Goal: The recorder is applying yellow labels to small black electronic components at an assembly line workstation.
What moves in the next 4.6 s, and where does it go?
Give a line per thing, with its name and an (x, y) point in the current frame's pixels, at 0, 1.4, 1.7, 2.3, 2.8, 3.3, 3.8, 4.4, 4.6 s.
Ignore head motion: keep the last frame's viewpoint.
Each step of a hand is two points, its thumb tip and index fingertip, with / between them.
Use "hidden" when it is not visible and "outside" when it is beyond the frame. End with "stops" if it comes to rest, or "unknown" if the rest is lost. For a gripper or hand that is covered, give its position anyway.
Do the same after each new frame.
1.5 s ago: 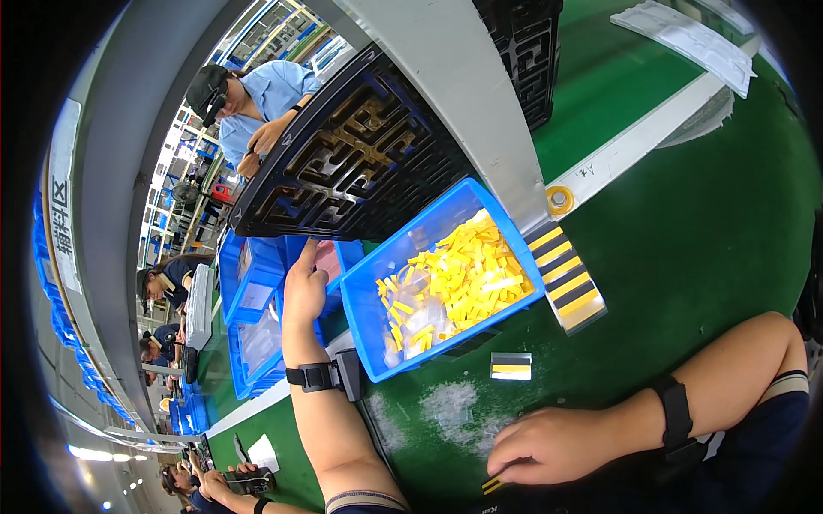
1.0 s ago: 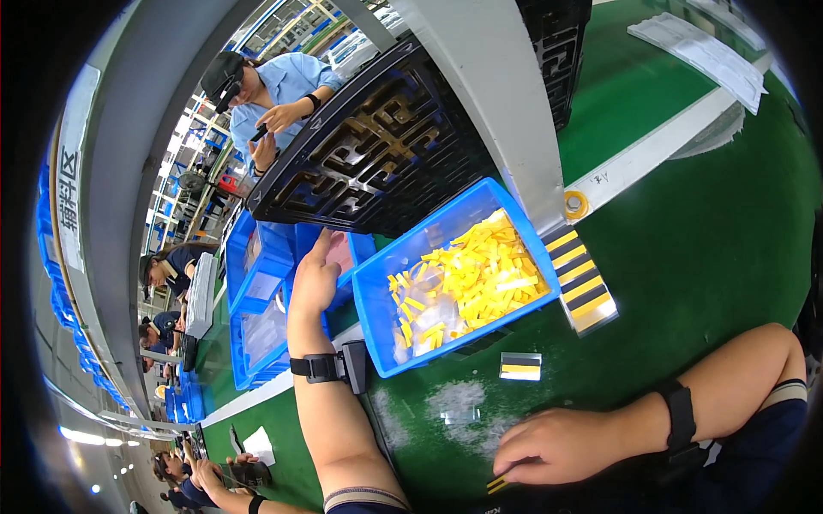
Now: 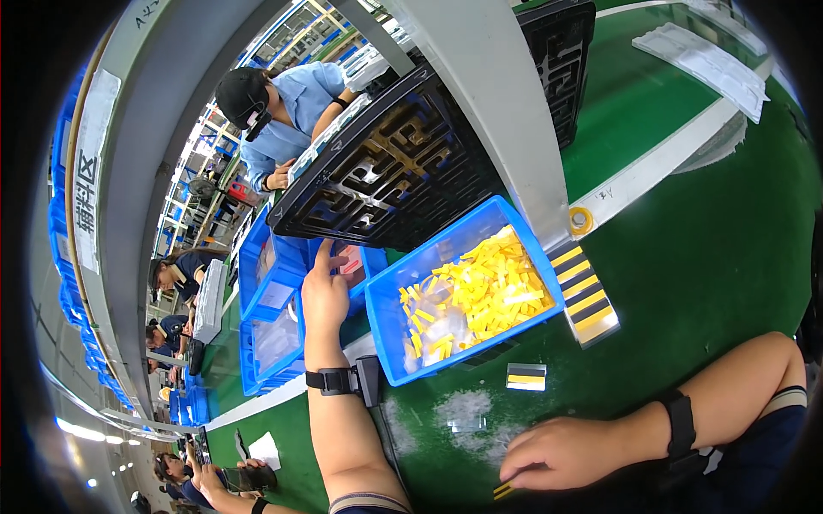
clear backing strip with two yellow labels: (503, 490) (504, 490) (503, 489) (502, 489) (484, 444) (512, 412) (579, 451) hidden hidden
small blue bin with white label and pinkish sheets: (273, 267) (330, 271) stops
left hand: (335, 280)/(323, 241) (325, 266)/(314, 249) (329, 282)/(319, 263) (312, 285)/(310, 265) (435, 392)/(430, 370) (498, 415)/(487, 392) (567, 451)/(571, 432) (541, 464)/(540, 448) (539, 461)/(535, 445)

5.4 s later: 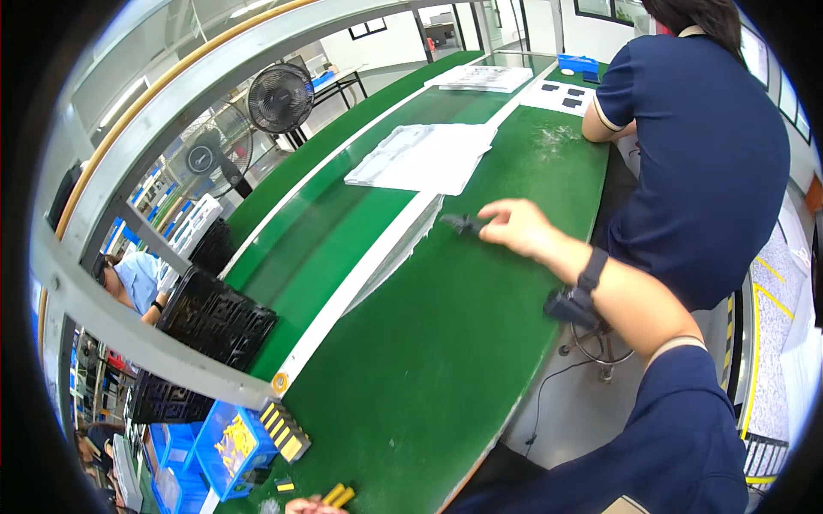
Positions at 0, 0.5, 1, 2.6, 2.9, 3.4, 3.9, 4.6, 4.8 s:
clear backing strip with two yellow labels: (338, 496) (314, 447) (317, 509) hidden hidden hidden hidden hidden hidden
flat black electronic component: (464, 225) (333, 504) outside outside stops
white molded plastic tray: (423, 157) (423, 157) (418, 156) (169, 368) (163, 445) (177, 466) (177, 458) (169, 471) (163, 480)
left hand: outside/(313, 502) (337, 497)/(317, 466) outside/(301, 510) outside/(184, 503) outside/(173, 507) outside/(182, 509) outside/(183, 513) outside outside
right hand: (484, 235)/(482, 218) (355, 489)/(353, 493) (427, 210)/(430, 188) (378, 441)/(364, 375) (238, 469)/(212, 428) outside/(242, 472) outside/(251, 484) outside/(268, 505) outside/(276, 511)

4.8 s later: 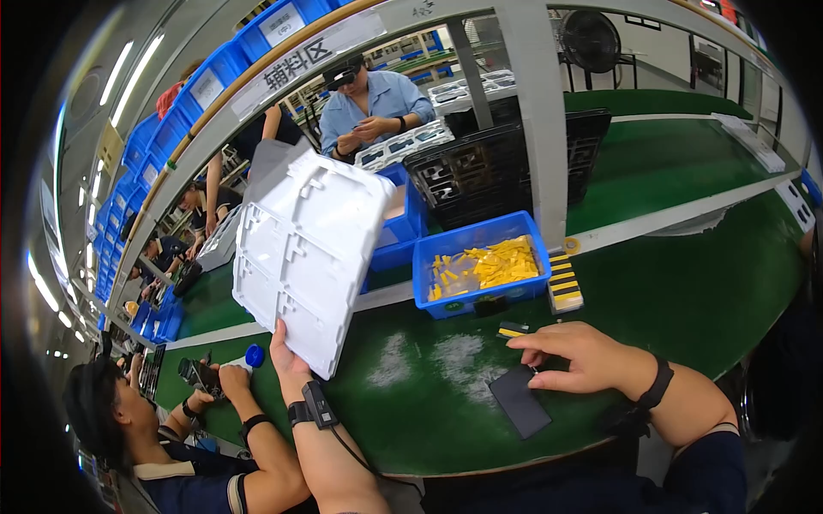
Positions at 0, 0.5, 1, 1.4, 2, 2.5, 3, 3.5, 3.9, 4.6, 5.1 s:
clear backing strip with two yellow labels: hidden hidden (310, 308) (383, 311) (410, 299) (436, 269) (440, 282) (435, 283) (440, 281) hidden hidden
white molded plastic tray: (305, 254) (286, 280) (280, 279) stops
left hand: (280, 321)/(291, 308) (262, 320)/(272, 307) (285, 302)/(305, 311) (371, 312)/(371, 315) (401, 312)/(399, 307) (449, 314)/(436, 284) (444, 336)/(436, 298) (436, 339)/(426, 299) (444, 337)/(429, 297) unknown
right hand: (531, 386)/(512, 347) (534, 390)/(521, 361) (533, 391)/(523, 367) (528, 386)/(519, 364) (536, 345)/(528, 333) (530, 311)/(520, 283) (530, 318)/(522, 282) (520, 319)/(516, 281) (572, 424)/(533, 367) outside outside

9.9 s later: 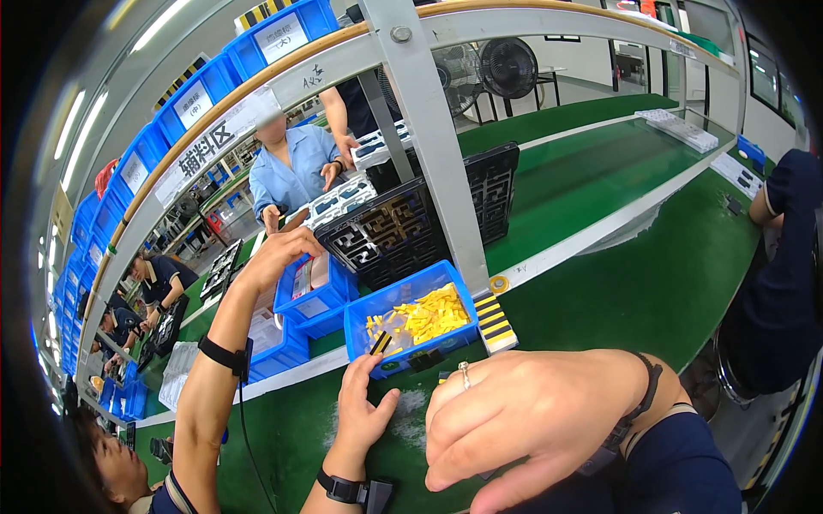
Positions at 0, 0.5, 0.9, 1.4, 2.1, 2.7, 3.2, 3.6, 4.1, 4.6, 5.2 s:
right hand: outside/(468, 483) outside/(461, 487) outside/(454, 487) outside/(451, 491) outside/(448, 508) outside/(445, 508) outside outside outside outside outside

